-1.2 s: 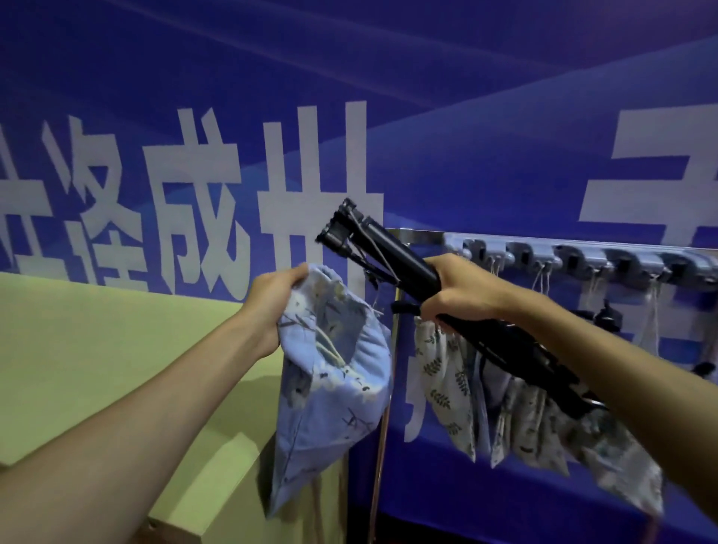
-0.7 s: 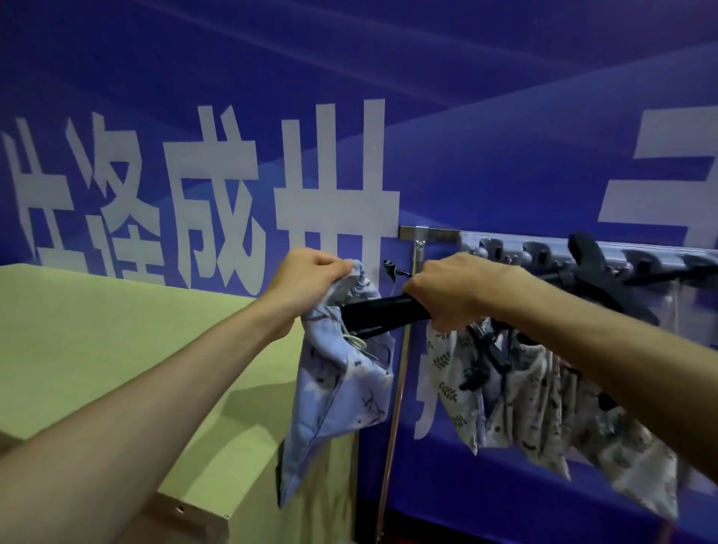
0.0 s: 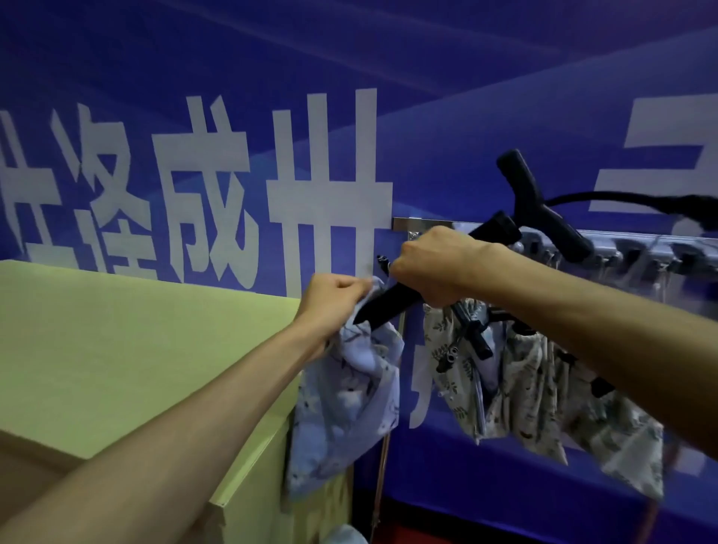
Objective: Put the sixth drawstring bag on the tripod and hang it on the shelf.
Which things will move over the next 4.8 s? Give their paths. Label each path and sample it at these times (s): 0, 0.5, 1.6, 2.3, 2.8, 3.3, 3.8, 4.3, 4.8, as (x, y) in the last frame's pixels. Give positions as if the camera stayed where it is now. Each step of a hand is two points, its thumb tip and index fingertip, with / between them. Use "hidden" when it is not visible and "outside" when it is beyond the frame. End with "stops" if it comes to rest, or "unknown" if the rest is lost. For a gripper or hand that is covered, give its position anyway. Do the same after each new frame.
light blue floral drawstring bag: (346, 393) (406, 434) (333, 437) (368, 434) (343, 425) (390, 428) (364, 450) (343, 457) (392, 433)
black tripod-like hand pump with hose: (432, 271) (388, 278) (299, 316) (334, 318) (321, 324) (352, 313) (354, 311) (410, 331) (451, 321)
left hand: (376, 276)/(369, 302) (398, 313)/(401, 303) (322, 316)/(318, 317) (348, 340)/(354, 340) (334, 340)/(335, 334) (367, 323)/(376, 330) (398, 313)/(385, 313) (398, 320)/(391, 328) (427, 287)/(404, 259)
right hand: (419, 281)/(408, 275) (385, 289)/(369, 275) (333, 300)/(331, 311) (346, 274)/(343, 276) (351, 307)/(351, 307) (364, 259)/(373, 261) (350, 238)/(348, 245) (383, 200)/(397, 202) (422, 179)/(441, 185)

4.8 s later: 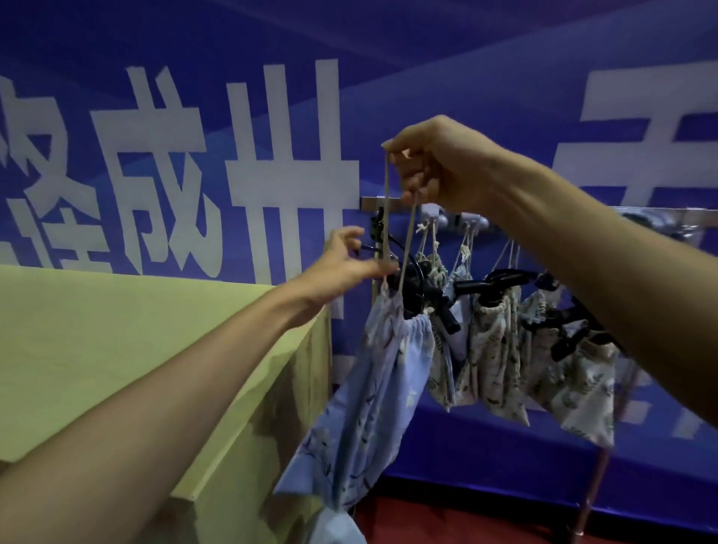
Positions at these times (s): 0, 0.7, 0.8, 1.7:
light blue floral drawstring bag: (365, 409) (647, 526) (688, 519) (682, 391)
black tripod-like hand pump with hose: (420, 296) (563, 385) (604, 394) (635, 344)
left hand: (396, 263)/(372, 236) (630, 259)/(644, 274) (683, 268)/(694, 283) (671, 233)/(676, 242)
right hand: (385, 151)/(405, 156) (659, 237)/(647, 253) (709, 249)/(691, 263) (686, 226)/(691, 229)

